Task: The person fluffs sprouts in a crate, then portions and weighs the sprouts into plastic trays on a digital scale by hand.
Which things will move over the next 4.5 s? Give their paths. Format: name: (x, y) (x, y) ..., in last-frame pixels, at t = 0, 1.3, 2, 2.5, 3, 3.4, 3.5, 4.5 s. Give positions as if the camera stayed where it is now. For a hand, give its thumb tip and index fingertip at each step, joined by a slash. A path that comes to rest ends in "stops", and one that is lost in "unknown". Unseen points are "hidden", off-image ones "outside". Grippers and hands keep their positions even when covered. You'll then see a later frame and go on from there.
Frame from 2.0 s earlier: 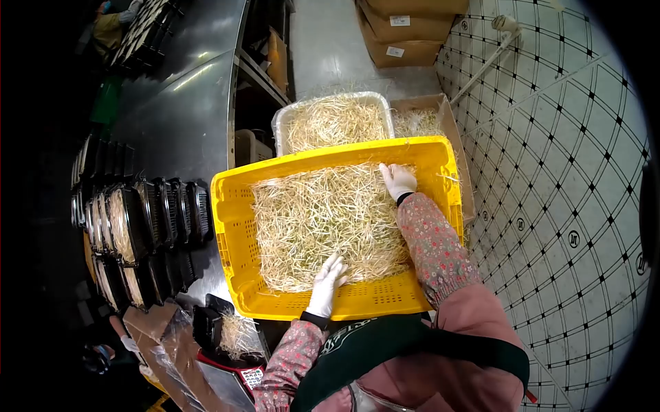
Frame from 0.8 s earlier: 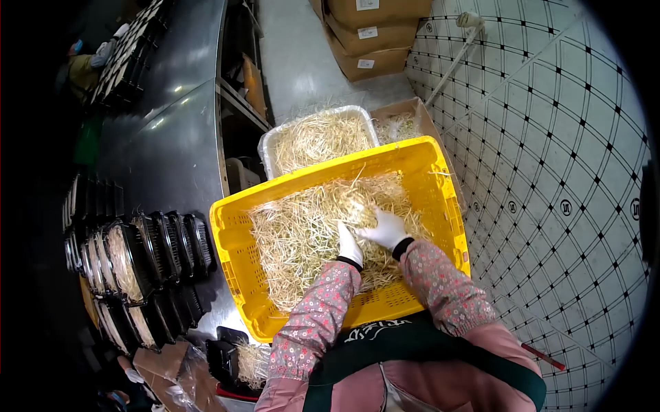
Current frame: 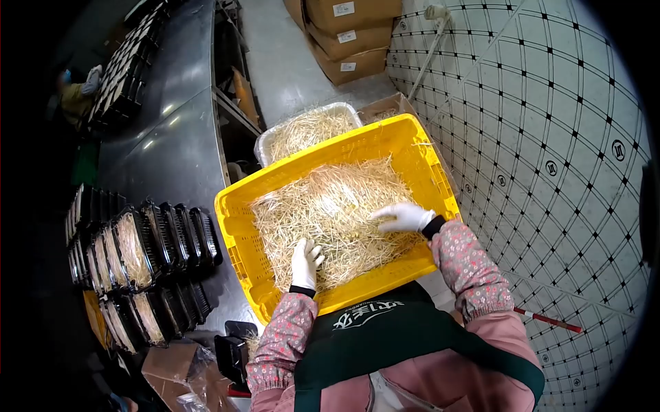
bunch of bean sprouts: (345, 201) (327, 247) (313, 241) (313, 241) (313, 241) (302, 218) (284, 222) (322, 262)
left hand: (301, 241)/(304, 238) (302, 232)/(312, 227) (276, 257)/(275, 251) (274, 244)/(270, 241) (272, 259)/(270, 245) (292, 229)/(293, 225) (295, 249)/(284, 240) (319, 286)/(296, 246)
right hand: (380, 231)/(373, 217) (325, 232)/(320, 216) (369, 201)/(372, 186) (354, 198)/(379, 173) (349, 210)/(363, 172) (305, 234)/(319, 216) (293, 242)/(303, 215) (343, 275)/(316, 238)

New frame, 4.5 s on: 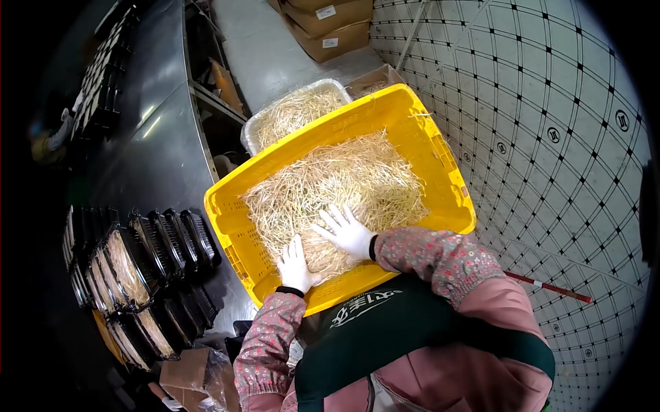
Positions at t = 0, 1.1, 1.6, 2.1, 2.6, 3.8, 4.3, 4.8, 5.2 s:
bunch of bean sprouts: (325, 250) (317, 232) (320, 231) (319, 224) (326, 220) (323, 221) (314, 242) (301, 260) (303, 228)
left hand: (324, 275)/(295, 236) (316, 259)/(294, 204) (308, 251)/(298, 243) (313, 260)/(298, 227) (325, 241)/(301, 189) (310, 251)/(288, 216) (258, 245)/(262, 239) (224, 321)/(227, 301) (220, 378)/(215, 377)
right hand: (348, 261)/(315, 226) (343, 236)/(303, 193) (362, 182)/(355, 173) (345, 215)/(317, 174) (349, 232)/(318, 183) (359, 161)/(350, 141) (303, 199)/(305, 172) (324, 275)/(293, 233) (322, 246)/(302, 191)

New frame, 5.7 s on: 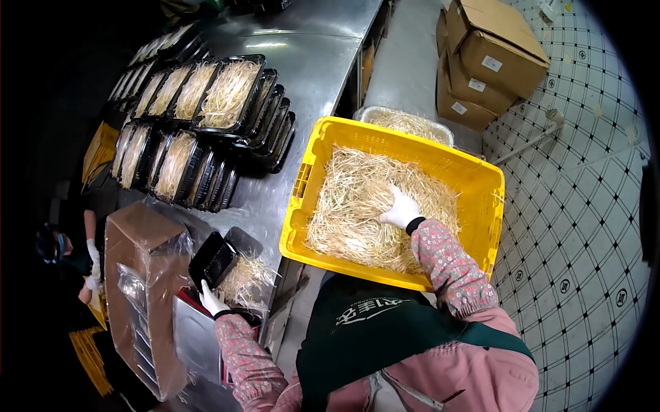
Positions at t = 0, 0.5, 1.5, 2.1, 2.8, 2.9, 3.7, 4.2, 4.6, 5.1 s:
black plastic tray: (212, 262) (215, 264) (188, 344) (182, 352) (185, 344) (186, 341) (186, 339) (176, 352) stops
clear plastic lid: hidden hidden hidden hidden hidden hidden hidden hidden (142, 282) (153, 374)
bunch of bean sprouts: (375, 201) (363, 204) (186, 345) (182, 352) (185, 338) (186, 335) (181, 337) (175, 349) (178, 354) (178, 354)
left hand: (203, 279)/(199, 289) (196, 287)/(196, 283) (191, 349)/(172, 344) (171, 377)/(161, 372) (195, 337)/(174, 332) (198, 336)/(176, 331) (194, 335)/(181, 329) (187, 352)/(167, 351) (193, 399)/(187, 397) (167, 405)/(164, 380)
right hand: (381, 221)/(394, 187) (363, 216)/(356, 188) (195, 344)/(181, 341) (168, 320)/(142, 301) (184, 315)/(185, 312) (174, 312)/(175, 308) (179, 348)/(182, 330) (126, 310)/(128, 303) (135, 281)/(137, 276) (152, 365)/(152, 369)

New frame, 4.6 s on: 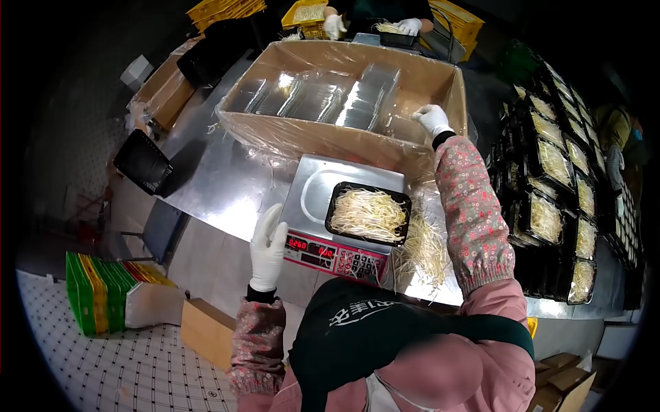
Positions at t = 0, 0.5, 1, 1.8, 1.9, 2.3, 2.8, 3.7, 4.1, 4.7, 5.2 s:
black plastic tray: (368, 214) (368, 214) (371, 216) (368, 215) (366, 217) (363, 213) (361, 208) (563, 213) stops
clear plastic lid: (407, 122) (373, 210) (371, 214) (369, 214) (366, 215) (364, 211) (361, 206) (564, 213) stops
bunch of bean sprouts: (368, 214) (368, 214) (371, 216) (368, 215) (366, 217) (363, 213) (355, 211) (563, 213) stops
left hand: (283, 225)/(280, 208) (261, 179)/(309, 177) (341, 222)/(335, 194) (338, 208)/(334, 199) (334, 225)/(331, 214) (330, 225)/(328, 221) (355, 230)/(361, 238) (371, 226)/(376, 234) (361, 225)/(367, 229) (219, 218)/(207, 213) (140, 200)/(150, 209)
right hand: (412, 115)/(415, 116) (404, 226)/(392, 218) (412, 220)/(417, 196) (410, 209)/(412, 206) (404, 238)/(406, 233) (400, 232)/(408, 237) (330, 189)/(335, 177) (568, 232)/(571, 240) (555, 250)/(547, 249) (387, 196)/(387, 190) (137, 172)/(128, 144)

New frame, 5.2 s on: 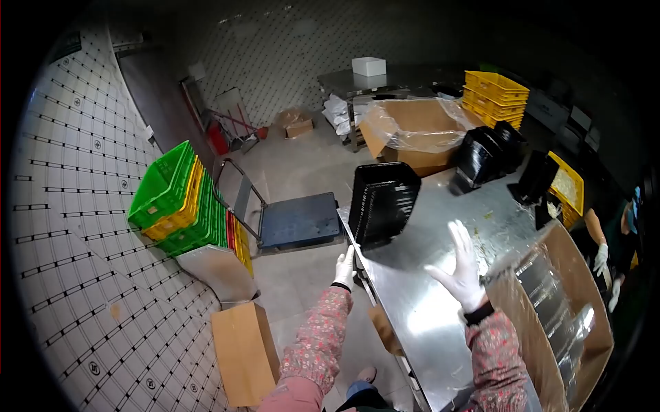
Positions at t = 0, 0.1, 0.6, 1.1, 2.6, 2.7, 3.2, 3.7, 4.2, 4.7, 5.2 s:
stack of empty black trays: (382, 203) (382, 203) (397, 221) (448, 299) (440, 306) (440, 306) (440, 306) hidden hidden hidden hidden
black plastic tray: hidden hidden hidden hidden (456, 365) (454, 361) (516, 387) outside hidden hidden hidden
left hand: (352, 245)/(342, 253) (347, 233)/(346, 241) (366, 244)/(371, 250) (404, 298)/(393, 275) (437, 392)/(443, 380) (436, 384)/(439, 374) (501, 409)/(499, 400) outside unknown
right hand: (431, 269)/(454, 226) (402, 236)/(420, 192) (383, 241)/(396, 230) (426, 329)/(442, 291) unknown

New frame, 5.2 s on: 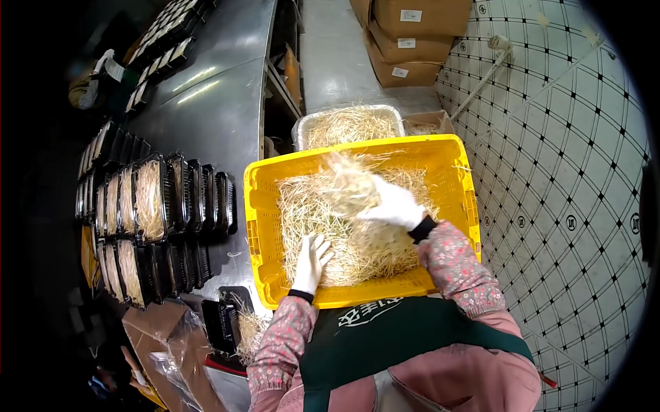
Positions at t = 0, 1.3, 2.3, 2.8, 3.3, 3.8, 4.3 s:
bunch of bean sprouts: (353, 187) (341, 212) (346, 238) (320, 223) (301, 188) (313, 200) (331, 256)
left hand: (305, 239)/(314, 232) (335, 216)/(333, 217) (308, 243)/(308, 237) (311, 237)/(318, 228) (299, 199)/(313, 189) (301, 199)/(286, 185) (330, 276)/(315, 235)
right hand: (362, 217)/(370, 174) (338, 227)/(344, 206) (378, 231)/(377, 202) (322, 242)/(327, 216) (304, 199)/(309, 190) (318, 188)/(314, 171) (339, 276)/(328, 237)

